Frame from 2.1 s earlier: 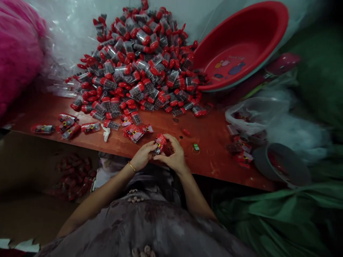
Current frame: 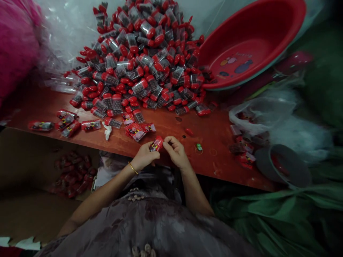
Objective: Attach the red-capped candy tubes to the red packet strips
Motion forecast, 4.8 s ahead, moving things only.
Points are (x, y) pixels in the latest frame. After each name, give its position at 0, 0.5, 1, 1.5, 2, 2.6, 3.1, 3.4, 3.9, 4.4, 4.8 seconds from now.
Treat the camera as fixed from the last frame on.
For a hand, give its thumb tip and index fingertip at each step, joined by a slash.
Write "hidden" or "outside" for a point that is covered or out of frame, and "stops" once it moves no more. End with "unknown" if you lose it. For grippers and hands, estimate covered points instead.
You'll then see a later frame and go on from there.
red printed packet sleeve: (156, 144) (159, 144) (160, 144) (158, 144) (159, 148) (190, 133) (187, 159) (187, 164) (207, 167) (282, 151) (282, 151)
red-capped candy tube: (155, 146) (158, 146) (159, 146) (157, 146) (158, 150) (157, 156) (146, 147) (145, 147) (143, 147) (143, 147) (147, 148)
left hand: (160, 156)/(159, 150) (160, 154)/(160, 149) (161, 152)/(160, 147) (156, 155)/(160, 142) (162, 156)/(164, 141) (163, 161)/(162, 151) (151, 147)/(150, 147) (151, 148)/(150, 148) (151, 148)/(149, 147) (152, 149)/(151, 147) (157, 149)/(156, 145)
right hand: (165, 142)/(166, 145) (169, 144)/(168, 145) (167, 143)/(165, 148) (165, 141)/(163, 136) (166, 141)/(163, 142) (198, 127)/(195, 130) (191, 150)/(188, 152) (195, 155)/(190, 153) (225, 158)/(218, 157) unknown

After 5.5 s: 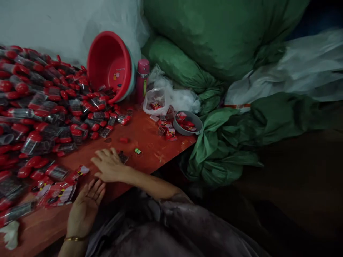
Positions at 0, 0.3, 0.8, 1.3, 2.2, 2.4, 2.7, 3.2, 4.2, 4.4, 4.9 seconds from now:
red-capped candy tube: (123, 157) (123, 157) (123, 157) (123, 157) (123, 157) (123, 158) (125, 160) (113, 192) (109, 182) (110, 183) (105, 185)
red printed packet sleeve: (80, 172) (73, 177) (81, 184) (86, 191) (80, 191) (80, 190) (77, 193) (83, 195) (79, 192) (81, 193) (75, 196)
left hand: (89, 187)/(94, 181) (87, 196)/(89, 190) (79, 183)/(82, 185) (88, 190)/(93, 186) (79, 188)/(81, 191) (77, 187)/(79, 192) (74, 189)/(79, 193) (80, 194)/(87, 192) (88, 191)/(96, 190) (92, 190)/(100, 193) (89, 190)/(91, 192)
right hand: (97, 170)/(94, 158) (82, 174)/(79, 174) (99, 179)/(90, 172) (90, 188)/(91, 188) (104, 170)/(106, 168) (117, 163)/(122, 150) (121, 165)/(119, 158) (102, 202)/(104, 201) (98, 190)/(101, 187) (99, 190)/(101, 188) (95, 192)/(97, 192)

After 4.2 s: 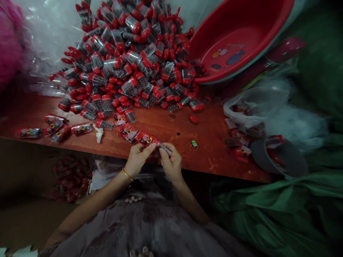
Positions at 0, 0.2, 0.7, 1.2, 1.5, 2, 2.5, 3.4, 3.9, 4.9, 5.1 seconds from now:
red-capped candy tube: (163, 148) (163, 149) (159, 148) (155, 148) (150, 147) (152, 145) (154, 143) (159, 137) (162, 137) stops
red printed packet sleeve: (147, 140) (148, 142) (145, 141) (147, 134) (142, 134) (142, 131) (145, 130) (153, 127) (156, 126) (154, 126) (152, 126)
left hand: (157, 145)/(157, 147) (158, 146)/(158, 152) (157, 144)/(154, 146) (156, 142)/(156, 145) (153, 138)/(151, 143) (151, 136)/(153, 140) (150, 136)/(150, 146) (157, 144)/(157, 154) (158, 138)/(157, 149) (151, 117)/(149, 130) (149, 118)/(146, 131)
right hand: (160, 149)/(159, 148) (160, 149)/(159, 148) (156, 148)/(155, 149) (151, 151)/(151, 149) (148, 151)/(149, 151) (149, 151)/(150, 152) (153, 147)/(152, 149) (160, 143)/(157, 148) (161, 143)/(159, 147) (158, 144)/(159, 141) (164, 140)/(161, 138)

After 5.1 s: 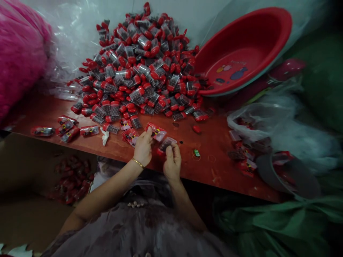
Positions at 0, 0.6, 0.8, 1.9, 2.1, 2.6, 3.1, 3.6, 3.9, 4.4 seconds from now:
red-capped candy tube: (166, 146) (165, 151) (170, 150) (179, 149) (176, 149) (168, 160) (163, 162) (162, 162) (162, 161) (165, 158)
red printed packet sleeve: (156, 132) (155, 136) (155, 137) (161, 147) (157, 143) (155, 141) (157, 144) (154, 144) stops
left hand: (154, 124)/(151, 136) (156, 129)/(148, 142) (156, 132)/(155, 141) (164, 148)/(160, 148) (162, 146)/(158, 148) (157, 142)/(150, 149) (158, 145)/(155, 151) (155, 147)/(157, 146) (160, 149)/(159, 147) (166, 152)/(162, 152)
right hand: (168, 147)/(165, 144) (166, 150)/(165, 149) (169, 148)/(170, 147) (167, 147)/(171, 147) (166, 146)/(170, 149) (169, 156)/(164, 158) (163, 155)/(160, 162) (161, 154)/(158, 161) (161, 154)/(158, 161) (157, 156)/(158, 159)

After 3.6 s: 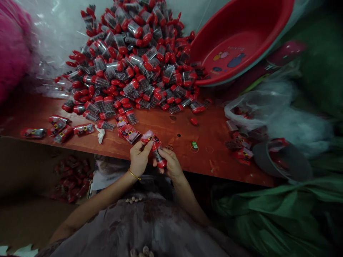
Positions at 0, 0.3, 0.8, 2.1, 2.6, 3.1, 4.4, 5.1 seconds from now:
red-capped candy tube: (159, 157) (160, 156) (162, 152) (136, 156) (48, 197) hidden hidden hidden
red printed packet sleeve: (151, 140) (152, 141) (151, 142) (132, 152) (46, 199) hidden hidden hidden
red printed packet sleeve: hidden hidden hidden hidden (132, 134) (132, 134) (133, 131) (123, 130)
left hand: (151, 142)/(154, 142) (157, 144)/(155, 142) (163, 147)/(159, 147) (141, 163)/(142, 164) (64, 188)/(65, 186) unknown
right hand: (158, 149)/(155, 157) (158, 149)/(155, 157) (154, 152)/(156, 155) (139, 161)/(138, 159) (186, 112)/(193, 105) (133, 123)/(130, 117) (133, 124)/(135, 128) (118, 137)/(120, 134)

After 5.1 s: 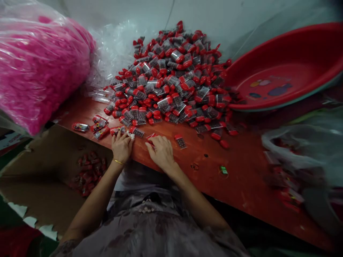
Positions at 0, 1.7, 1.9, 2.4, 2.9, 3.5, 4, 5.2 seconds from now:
red printed packet sleeve: (151, 138) (163, 145) (162, 148) (161, 142) (168, 148) (168, 149) (168, 145) (162, 148)
red-capped candy tube: (180, 141) (180, 141) (180, 141) (182, 142) (186, 162) (181, 161) (181, 156) (169, 154)
left hand: (133, 139)/(133, 139) (165, 145)/(165, 144) (168, 147)/(167, 148) (164, 136)/(161, 139) (170, 143)/(167, 145) (180, 152)/(173, 150) (183, 151)/(179, 152) (179, 151)/(178, 156)
right hand: (148, 144)/(149, 141) (169, 146)/(165, 148) (171, 148)/(166, 154) (180, 146)/(183, 137) (189, 165)/(184, 163) (183, 161)/(178, 161) (180, 156)/(175, 158) (171, 161)/(173, 162)

